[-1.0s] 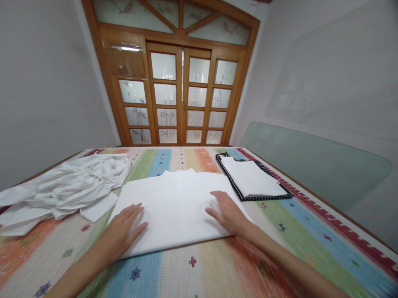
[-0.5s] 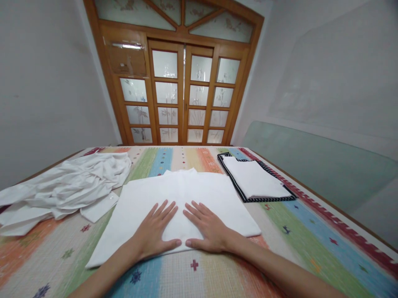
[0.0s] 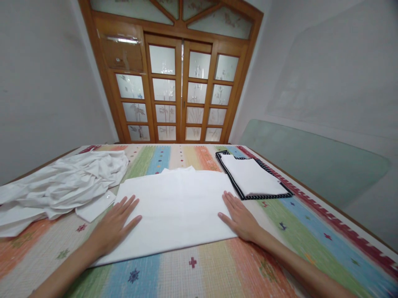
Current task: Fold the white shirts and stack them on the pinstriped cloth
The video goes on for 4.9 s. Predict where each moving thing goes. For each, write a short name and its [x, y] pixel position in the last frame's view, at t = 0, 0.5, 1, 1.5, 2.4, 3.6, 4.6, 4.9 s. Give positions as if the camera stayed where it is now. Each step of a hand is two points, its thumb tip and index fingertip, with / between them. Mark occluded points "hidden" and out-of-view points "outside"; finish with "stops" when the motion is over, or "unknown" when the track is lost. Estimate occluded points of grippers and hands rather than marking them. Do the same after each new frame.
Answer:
left hand: [138, 220]/[139, 200] [167, 197]/[165, 186] [165, 183]/[163, 175] [144, 183]/[141, 175] [146, 182]/[142, 176] [174, 192]/[172, 183] [190, 227]/[191, 207] [189, 228]/[191, 207]
right hand: [219, 215]/[220, 195] [183, 201]/[183, 187] [186, 181]/[189, 173] [204, 177]/[210, 171] [214, 193]/[220, 183] [179, 211]/[176, 197] [174, 173]/[178, 167] [173, 173]/[180, 166]

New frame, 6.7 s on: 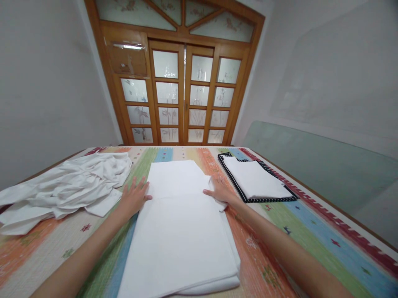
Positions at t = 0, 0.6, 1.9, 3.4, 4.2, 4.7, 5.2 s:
white folded shirt: [179, 217] [179, 217] [178, 216] [186, 235] [184, 225] [181, 221] [181, 221]
left hand: [148, 196]/[149, 185] [149, 194]/[142, 184] [152, 196]/[150, 186] [140, 201]/[143, 199] unknown
right hand: [203, 191]/[211, 175] [213, 182]/[216, 178] [206, 191]/[203, 181] [218, 184]/[217, 180] [238, 163]/[234, 162] [208, 185]/[207, 182] [203, 182]/[199, 182]

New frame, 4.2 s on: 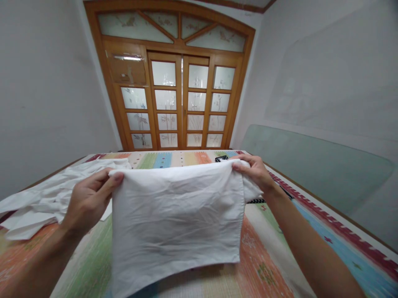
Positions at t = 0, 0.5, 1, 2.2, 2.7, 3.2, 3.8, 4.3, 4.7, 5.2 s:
white folded shirt: [178, 217] [180, 222] [179, 223] [180, 221] [173, 207] [177, 212] stops
right hand: [230, 165]/[227, 164] [206, 188]/[205, 185] [201, 185]/[197, 185] [187, 229]/[181, 209] [206, 201]/[200, 197] [200, 187]/[202, 183] [195, 190]/[193, 183] [191, 183]/[188, 181] [190, 182]/[187, 180] [194, 179]/[197, 175]

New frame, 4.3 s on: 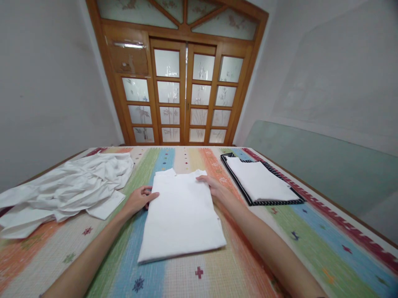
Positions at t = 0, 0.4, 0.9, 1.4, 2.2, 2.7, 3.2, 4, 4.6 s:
white folded shirt: [181, 212] [182, 212] [181, 213] [180, 214] [180, 214] [181, 214] [182, 215] [180, 215] [219, 192]
left hand: [160, 193]/[154, 191] [161, 195]/[154, 190] [157, 196]/[151, 190] [158, 196]/[162, 188] [174, 231]/[172, 209] [155, 228]/[153, 209] [155, 203]/[149, 206] [165, 206]/[164, 198] [199, 187]/[191, 174]
right hand: [196, 181]/[194, 179] [195, 181]/[192, 178] [199, 177]/[202, 173] [184, 220]/[179, 202] [191, 216]/[189, 198] [208, 209]/[208, 190] [208, 201]/[213, 202] [195, 194]/[190, 200] [232, 178]/[225, 173]

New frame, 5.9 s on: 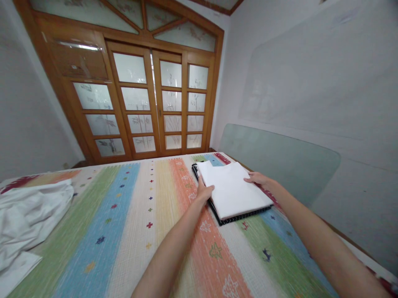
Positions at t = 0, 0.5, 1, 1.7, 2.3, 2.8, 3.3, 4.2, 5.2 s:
white folded shirt: [233, 189] [233, 200] stops
white crumpled shirt: [28, 215] [28, 215] [28, 215] [28, 215] outside hidden hidden [29, 263] [136, 245]
right hand: [241, 181]/[241, 177] [234, 174]/[233, 167] [222, 181]/[222, 177] [220, 188]/[219, 181] [222, 188]/[220, 181] [212, 184]/[211, 181] [94, 253]/[100, 249] [182, 176]/[183, 175] [185, 172]/[186, 182]

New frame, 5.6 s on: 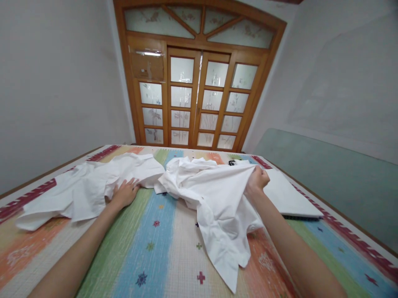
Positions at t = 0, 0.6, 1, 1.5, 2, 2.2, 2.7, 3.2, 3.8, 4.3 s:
white crumpled shirt: [215, 197] [220, 201] [221, 201] [220, 203] [220, 206] [219, 208] [215, 208] [210, 204] [210, 207] [195, 200]
white crumpled shirt: [90, 185] [87, 182] [84, 180] [80, 181] [79, 186] stops
right hand: [257, 167]/[253, 170] [258, 171]/[257, 166] [202, 191]/[202, 188] [197, 205]/[197, 199] [194, 182]/[189, 176] [186, 185]/[179, 183] [195, 173]/[194, 175] [203, 172]/[199, 169] [191, 186]/[190, 187] [202, 174]/[199, 175]

